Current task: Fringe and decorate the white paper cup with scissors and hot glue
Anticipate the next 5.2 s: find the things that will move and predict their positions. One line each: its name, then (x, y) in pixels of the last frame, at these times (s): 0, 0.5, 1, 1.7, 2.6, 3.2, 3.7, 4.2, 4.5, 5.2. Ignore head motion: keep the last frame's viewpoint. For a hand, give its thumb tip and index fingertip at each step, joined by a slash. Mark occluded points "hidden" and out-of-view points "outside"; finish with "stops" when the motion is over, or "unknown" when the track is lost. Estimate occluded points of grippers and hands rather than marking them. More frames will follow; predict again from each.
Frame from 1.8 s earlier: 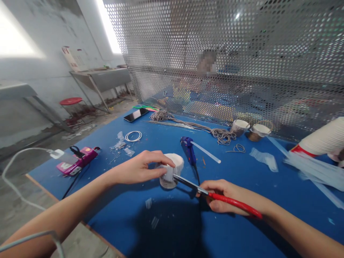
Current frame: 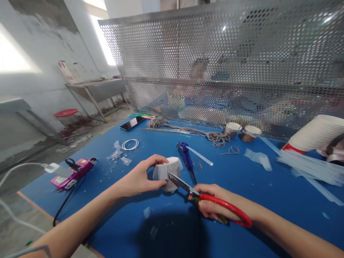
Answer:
scissors with red and yellow handles: (203, 197) (201, 196) (203, 193) (201, 191) (203, 192) (205, 191) (207, 193) (208, 193) (207, 192) (207, 189)
left hand: (164, 180)/(167, 166) (163, 177)/(167, 165) (163, 177)/(168, 165) (162, 176)/(168, 165) (164, 185)/(173, 175) (163, 189)/(176, 183) (168, 196)/(177, 183) (166, 185)/(177, 185) (166, 185)/(178, 188) (167, 182)/(179, 189)
right hand: (197, 205)/(191, 203) (194, 205)/(190, 203) (196, 200)/(193, 201) (193, 195)/(191, 200) (195, 206)/(195, 202) (199, 210)/(203, 201) (200, 213)/(204, 202) (201, 212)/(205, 202) (200, 209)/(204, 202) (201, 207)/(207, 203)

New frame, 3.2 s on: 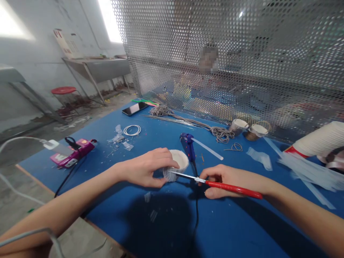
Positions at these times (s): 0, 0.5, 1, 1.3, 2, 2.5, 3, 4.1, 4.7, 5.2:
twine-wrapped paper cup with white ribbon trim: (176, 164) (177, 165) (176, 166) (176, 167) (175, 165) (176, 167) (174, 169) (174, 169) (174, 170) (169, 156)
scissors with red and yellow handles: (209, 183) (210, 185) (211, 185) (210, 184) (210, 181) (210, 184) (209, 186) (211, 189) (205, 188) (206, 204)
left hand: (165, 177)/(179, 172) (170, 184)/(180, 172) (168, 173)/(180, 174) (169, 173)/(181, 177) (171, 171)/(182, 178) (170, 171)/(182, 182) (170, 172)/(182, 186) (171, 174)/(181, 189) (173, 176)/(184, 189) (167, 162)/(177, 156)
right hand: (202, 200)/(204, 192) (203, 203)/(205, 193) (204, 202)/(206, 193) (203, 200)/(205, 193) (204, 198)/(208, 194) (203, 202)/(208, 195) (201, 202)/(211, 200) (201, 204)/(210, 201) (194, 206)/(210, 204) (201, 219)/(196, 198)

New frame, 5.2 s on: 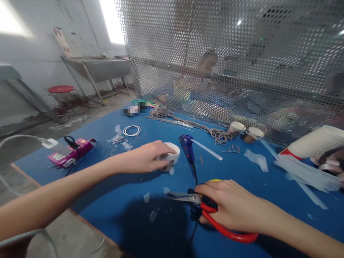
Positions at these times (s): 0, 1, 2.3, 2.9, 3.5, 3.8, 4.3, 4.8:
twine-wrapped paper cup with white ribbon trim: (169, 156) (167, 157) (159, 156) (156, 152) (165, 151) (164, 154) (165, 148) (166, 150)
scissors with red and yellow handles: (205, 204) (197, 184) (197, 183) (195, 182) (195, 180) (195, 183) (193, 185) (192, 184)
left hand: (167, 162)/(176, 156) (158, 163)/(161, 161) (147, 165)/(156, 157) (151, 149)/(149, 148) (162, 148)/(159, 145) (159, 150)/(159, 147) (156, 151)/(153, 150) (154, 155)/(153, 154)
right hand: (200, 219)/(195, 198) (199, 187)/(199, 188) (203, 185)/(198, 183) (192, 192)/(193, 187) (189, 191)/(186, 180) (189, 192)/(186, 181) (186, 198)/(186, 185) (186, 195)/(184, 178)

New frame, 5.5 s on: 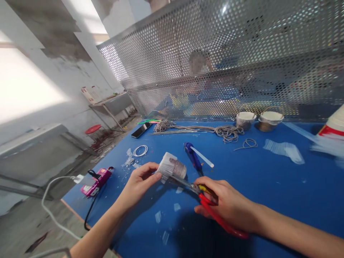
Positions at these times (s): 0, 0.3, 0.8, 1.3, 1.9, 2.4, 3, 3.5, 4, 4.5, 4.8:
twine-wrapped paper cup with white ribbon trim: (173, 168) (173, 170) (174, 174) (175, 175) (172, 178) (173, 185) (171, 186) (173, 186) (173, 186) stops
scissors with red and yellow handles: (203, 195) (205, 195) (207, 198) (208, 198) (210, 197) (214, 193) (215, 194) (216, 197) stops
left hand: (161, 174)/(162, 173) (162, 173)/(164, 172) (165, 175)/(168, 175) (166, 176)/(169, 176) (164, 176)/(168, 180) (168, 181)/(173, 187) (168, 184)/(176, 191) (169, 187)/(175, 194) (169, 187)/(174, 197) (168, 186)/(176, 197) (169, 189)/(178, 201)
right hand: (194, 209)/(195, 196) (196, 212)/(196, 196) (194, 213)/(197, 198) (195, 211)/(202, 203) (200, 214)/(207, 202) (209, 209)/(208, 202) (209, 215)/(215, 203) (210, 218)/(213, 207) (211, 223)/(216, 208) (209, 220)/(216, 211) (208, 224)/(216, 209)

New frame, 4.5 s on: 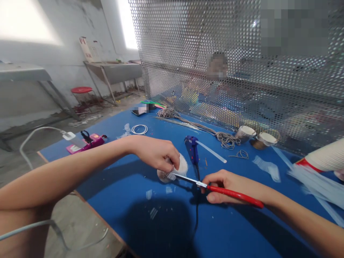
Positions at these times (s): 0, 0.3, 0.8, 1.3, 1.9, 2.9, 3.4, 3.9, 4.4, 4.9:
twine-wrapped paper cup with white ribbon trim: (173, 168) (174, 168) (176, 164) (176, 164) (176, 165) (169, 147) (168, 148) (169, 147) (169, 149) (170, 142)
scissors with red and yellow handles: (211, 188) (210, 188) (211, 184) (210, 185) (208, 186) (204, 198) (198, 202) (193, 199) stops
left hand: (170, 168)/(175, 180) (170, 171)/(176, 183) (172, 168)/(173, 178) (173, 169)/(172, 178) (173, 170)/(171, 176) (163, 147)/(171, 146) (147, 136)/(142, 148) (163, 141)/(162, 140) (164, 143)/(165, 140) (163, 145)/(161, 141)
right hand: (205, 204)/(207, 200) (204, 207)/(207, 198) (202, 198)/(206, 196) (201, 201)/(209, 197) (198, 204)/(207, 197) (199, 208)/(198, 197) (200, 205)/(198, 204) (199, 205)/(193, 199) (197, 205)/(191, 199) (196, 205)/(190, 200)

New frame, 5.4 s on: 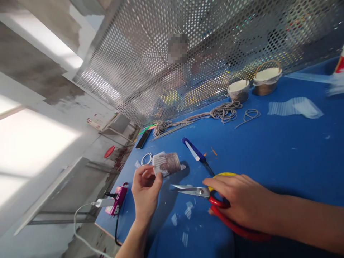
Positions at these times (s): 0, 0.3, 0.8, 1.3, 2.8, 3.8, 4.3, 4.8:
twine-wrapped paper cup with white ribbon trim: (166, 163) (169, 163) (165, 161) (165, 156) (160, 163) (167, 163) (167, 164) (167, 170)
scissors with red and yellow handles: (214, 196) (211, 188) (216, 189) (217, 191) (233, 202) (217, 197) (196, 185) (197, 187)
left hand: (160, 173)/(151, 169) (162, 174)/(153, 168) (168, 159)/(166, 156) (167, 148)/(169, 143) (172, 199)/(175, 195) (157, 166)/(164, 162) (157, 169)/(165, 160) (157, 172)/(163, 165)
right hand: (213, 205)/(208, 195) (207, 200)/(204, 188) (212, 202)/(212, 191) (213, 204)/(213, 193) (225, 211)/(221, 191) (210, 211)/(204, 189) (183, 194)/(194, 187) (184, 197)/(191, 186)

